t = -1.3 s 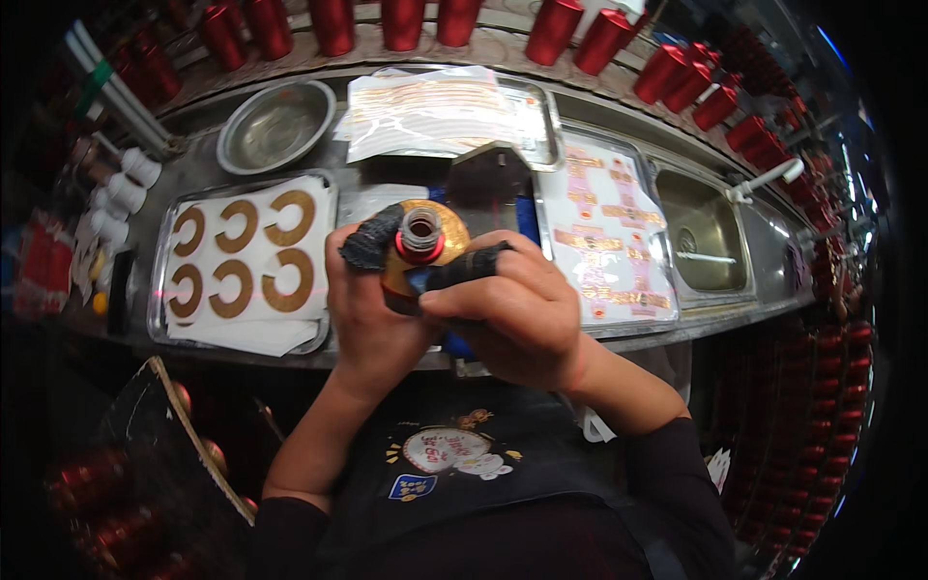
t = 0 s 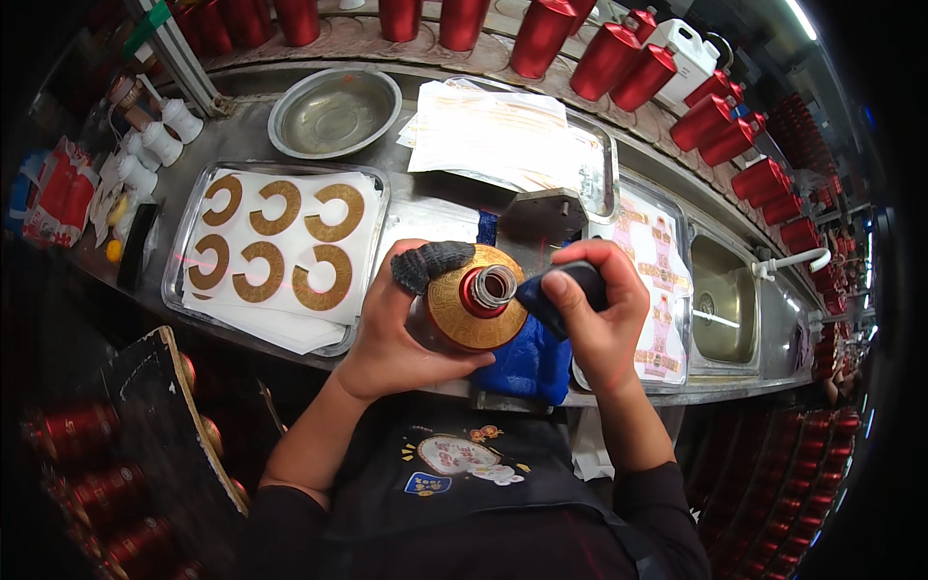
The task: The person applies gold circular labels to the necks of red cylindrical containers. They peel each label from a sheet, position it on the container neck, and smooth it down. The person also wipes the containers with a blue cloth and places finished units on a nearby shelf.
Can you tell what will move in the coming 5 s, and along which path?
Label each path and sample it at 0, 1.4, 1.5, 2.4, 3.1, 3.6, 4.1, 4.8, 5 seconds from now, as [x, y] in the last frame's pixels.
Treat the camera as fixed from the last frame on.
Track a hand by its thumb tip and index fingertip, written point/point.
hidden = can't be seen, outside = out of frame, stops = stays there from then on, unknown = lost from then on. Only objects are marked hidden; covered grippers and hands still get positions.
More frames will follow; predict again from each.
red metallic bottle with gold shoulder: [471, 300] [467, 286] [469, 282] [553, 329] [535, 301] [540, 311] stops
small blue scraper: [539, 300] [526, 273] [503, 335] hidden hidden [614, 359] [601, 346] [652, 242] [711, 345]
thin gold decal strip: hidden hidden hidden hidden hidden hidden hidden [638, 175] [689, 267]
left hand: [483, 355]/[458, 257] [490, 342]/[460, 256] [490, 338]/[460, 253] [594, 305]/[532, 261] [554, 278]/[510, 241] [377, 144]/[362, 145] [420, 124]/[390, 104] [642, 157]/[659, 124] [689, 256]/[687, 220]
right hand: [539, 286]/[554, 267] [530, 285]/[533, 271] [512, 356]/[506, 351] [533, 425]/[590, 334] [524, 391]/[564, 313] [587, 371]/[601, 322] [588, 350]/[597, 306] [640, 186]/[624, 129] [695, 271]/[683, 277]

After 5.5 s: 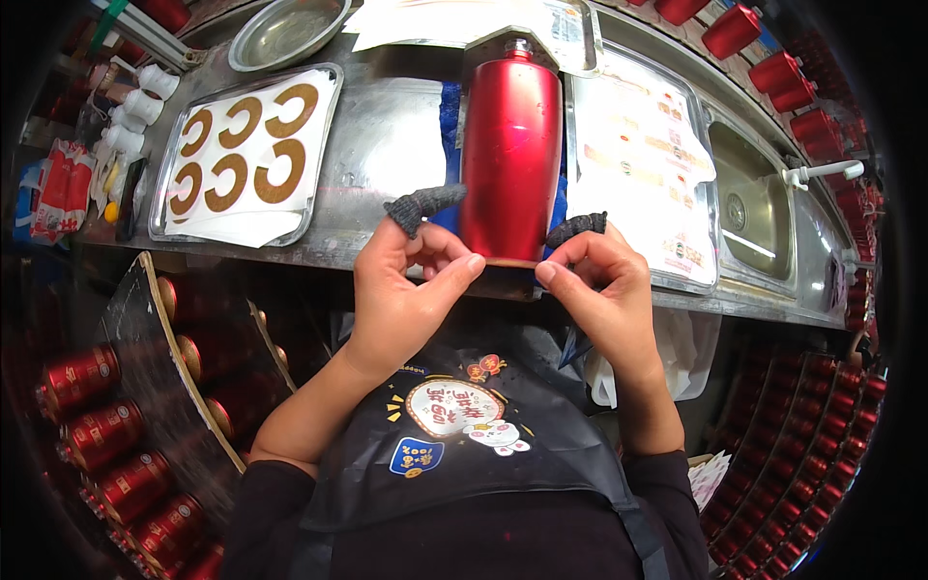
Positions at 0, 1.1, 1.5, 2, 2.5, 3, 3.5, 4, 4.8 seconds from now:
small blue scraper: [574, 345] [576, 341] [575, 338] [574, 339] [575, 337] [574, 330] [575, 325] [588, 341] [588, 327]
thin gold decal strip: [510, 262] [512, 255] [516, 254] [518, 254] [521, 255] [516, 249] [509, 246] [510, 252] [530, 248]
left hand: [475, 260]/[457, 197] [472, 231]/[448, 159] [489, 243]/[456, 162] [489, 241]/[460, 163] [468, 287]/[471, 252] [468, 286]/[468, 253] [506, 270]/[512, 252] [472, 279]/[460, 233] [474, 270]/[508, 245]
right hand: [542, 271]/[557, 275] [550, 263]/[558, 271] [549, 262]/[559, 271] [551, 259]/[560, 269] [549, 260]/[560, 271] [547, 255]/[560, 265] [546, 253]/[555, 259] [557, 267]/[564, 270] [555, 252]/[560, 258]

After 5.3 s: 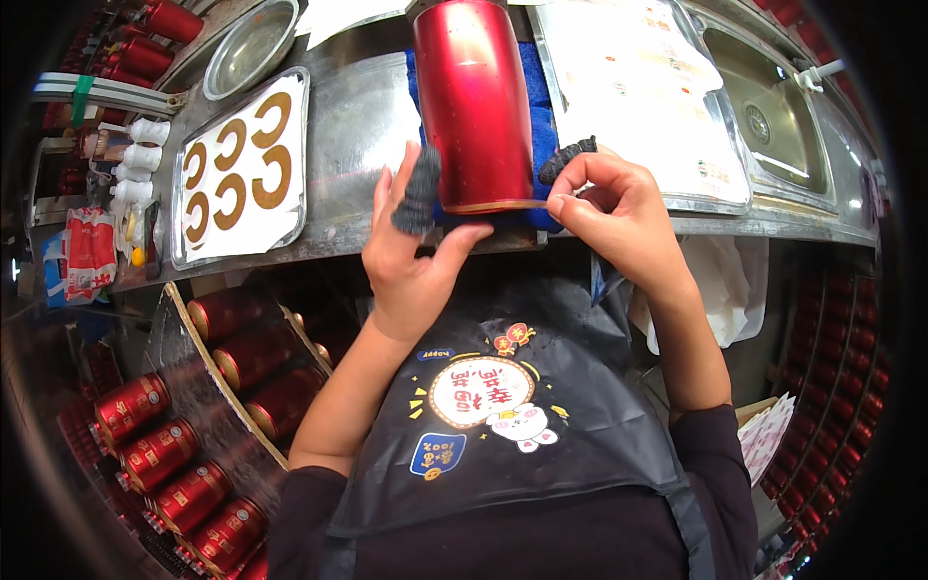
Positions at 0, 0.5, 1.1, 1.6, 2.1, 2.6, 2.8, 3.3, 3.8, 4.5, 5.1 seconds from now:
small blue scraper: [602, 280] [606, 274] [602, 280] [622, 285] [619, 274] [605, 275] [616, 289] [614, 276] [602, 278] hidden hidden
thin gold decal strip: [505, 204] [519, 202] [498, 207] [511, 207] [519, 204] [510, 204] [503, 209] [524, 205] [526, 207] [520, 234] [518, 225]
left hand: [482, 229]/[447, 171] [478, 238]/[478, 206] [484, 231]/[447, 173] [473, 241]/[457, 210] [473, 231]/[483, 200] [500, 210]/[483, 152] [474, 235]/[447, 193] [480, 231]/[489, 201] [488, 211]/[497, 173] [449, 61]/[436, 51] [467, 256]/[447, 216]
right hand: [553, 206]/[561, 211] [560, 199]/[570, 207] [545, 218]/[558, 216] [564, 213]/[576, 213] [562, 202]/[573, 202] [549, 208]/[560, 212] [558, 213]/[570, 215] [559, 205]/[570, 206] [548, 211]/[558, 213] [563, 230]/[572, 231] [569, 216]/[576, 220]

